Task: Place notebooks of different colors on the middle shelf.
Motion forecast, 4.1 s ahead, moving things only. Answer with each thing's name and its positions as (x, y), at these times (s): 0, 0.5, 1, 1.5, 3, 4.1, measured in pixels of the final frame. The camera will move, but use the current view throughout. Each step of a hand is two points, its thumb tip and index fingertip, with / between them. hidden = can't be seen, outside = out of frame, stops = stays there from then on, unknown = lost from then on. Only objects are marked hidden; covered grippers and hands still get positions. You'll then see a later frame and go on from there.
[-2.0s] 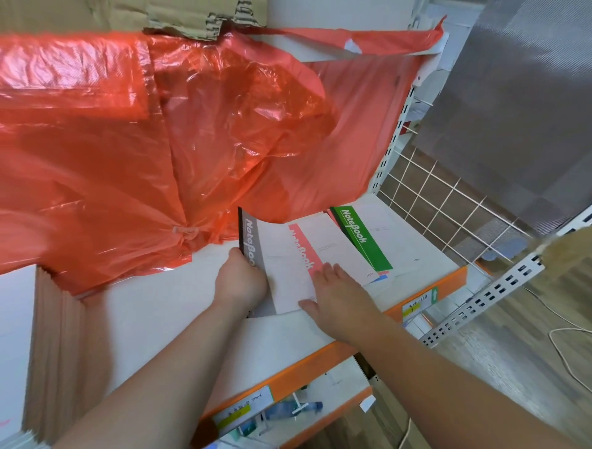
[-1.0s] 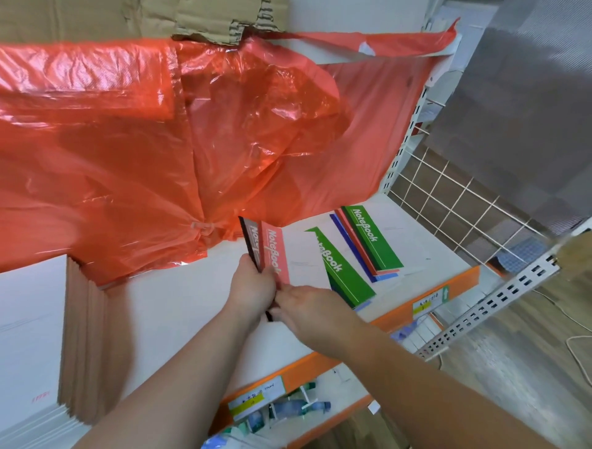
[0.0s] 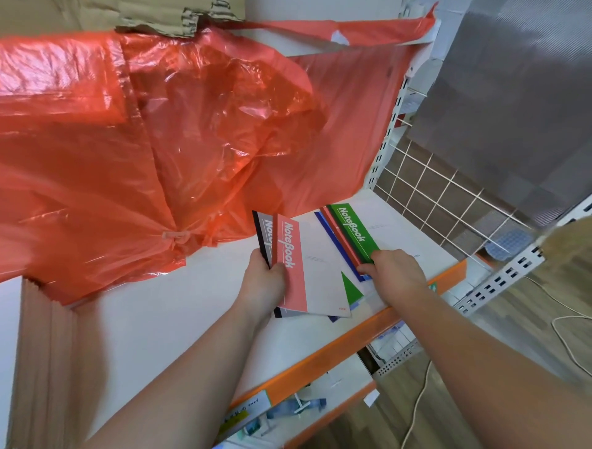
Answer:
pink and white notebook: (311, 267) (322, 264) (300, 311) (298, 311) hidden hidden
green and white notebook: (372, 236) (361, 239) (306, 262) (293, 261) hidden hidden
pink and white notebook: hidden hidden (371, 234) (327, 252) (239, 267) outside
left hand: (279, 259)/(281, 249) (291, 257)/(291, 249) (280, 268)/(282, 257) (277, 255)/(282, 255) (208, 283)/(204, 264) outside
right hand: (357, 262)/(373, 267) (365, 267)/(362, 259) (354, 258)/(360, 249) (330, 293)/(328, 283) (254, 263)/(253, 246) (27, 328)/(28, 318)

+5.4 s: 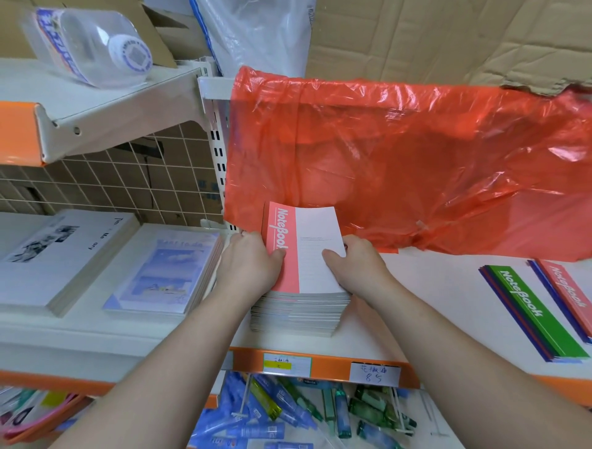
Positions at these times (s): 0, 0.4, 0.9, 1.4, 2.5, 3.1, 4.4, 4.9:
pink and white notebook: (576, 294) (576, 294) (576, 294) (576, 294) outside (505, 292) hidden hidden
blue and white notebook: hidden hidden hidden hidden hidden outside (479, 285) (474, 290)
left hand: (280, 243)/(261, 244) (279, 244)/(258, 244) (307, 227)/(289, 221) (503, 299)/(476, 286) (526, 307)/(508, 285) (501, 285)/(515, 275) (445, 283)/(452, 276) (442, 287)/(444, 280)
right hand: (325, 248)/(327, 255) (326, 250)/(332, 254) (359, 244)/(359, 256) (512, 303)/(516, 287) (588, 329)/outside (548, 305)/(539, 303) (532, 324)/(543, 328) (550, 337)/(544, 322)

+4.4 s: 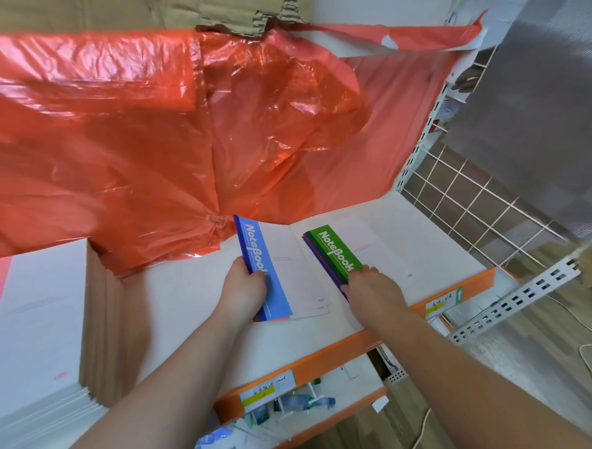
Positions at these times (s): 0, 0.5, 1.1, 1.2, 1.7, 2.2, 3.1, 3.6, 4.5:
green and white notebook: (359, 255) (358, 261) (279, 281) (278, 281) (276, 281) hidden hidden hidden hidden
blue and white notebook: hidden hidden (360, 258) (360, 257) (325, 259) (272, 264) (276, 252) (168, 201) (40, 301)
left hand: (257, 275)/(264, 263) (254, 281)/(258, 270) (252, 284)/(254, 274) (250, 284)/(253, 275) (250, 281)/(254, 271) (251, 281)/(252, 266) (243, 267)/(240, 253) (105, 236)/(92, 230) outside
right hand: (343, 281)/(354, 279) (356, 289)/(352, 274) (331, 283)/(334, 268) (339, 287)/(352, 271) (326, 278)/(323, 270) (295, 261)/(296, 252) (290, 265)/(289, 250) (200, 231)/(201, 213) (53, 291)/(66, 304)

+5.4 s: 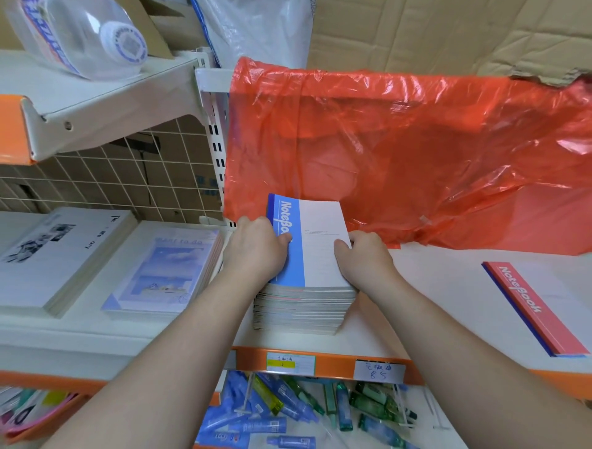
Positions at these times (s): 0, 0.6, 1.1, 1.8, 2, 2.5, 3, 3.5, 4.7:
blue and white notebook: (308, 243) (291, 244) stops
pink and white notebook: (552, 308) (552, 308) (552, 308) (554, 302) (553, 302) (555, 304) (475, 297) (465, 295) hidden
blue and white notebook: hidden hidden hidden hidden hidden hidden (561, 299) (509, 283) (481, 263)
left hand: (288, 230)/(267, 234) (396, 244)/(374, 221) (505, 306)/(475, 273) (497, 297)/(472, 270) (491, 297)/(466, 270) (489, 297)/(466, 282) (450, 276)/(449, 269) (452, 267)/(454, 266) (443, 268)/(440, 264)
right hand: (341, 238)/(348, 253) (403, 257)/(401, 253) (505, 309)/(510, 302) (525, 315)/(535, 300) (526, 318)/(535, 312) (542, 327)/(536, 311) (525, 312)/(536, 305) (520, 297)/(512, 291) (507, 286)/(498, 278)

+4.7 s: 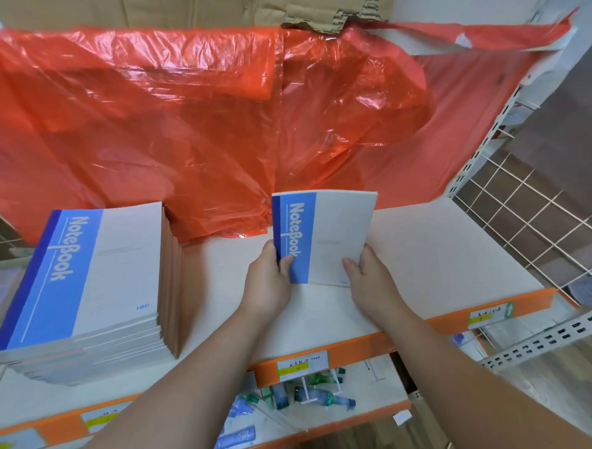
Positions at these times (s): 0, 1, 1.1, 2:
blue and white notebook: (323, 238) (93, 257) (97, 257) (105, 265)
left hand: (286, 252)/(286, 247) (34, 256)/(17, 277) (40, 254)/(20, 274) (49, 264)/(34, 279)
right hand: (347, 256)/(342, 248) (144, 243)/(154, 255) (144, 245)/(155, 254) (149, 253)/(160, 258)

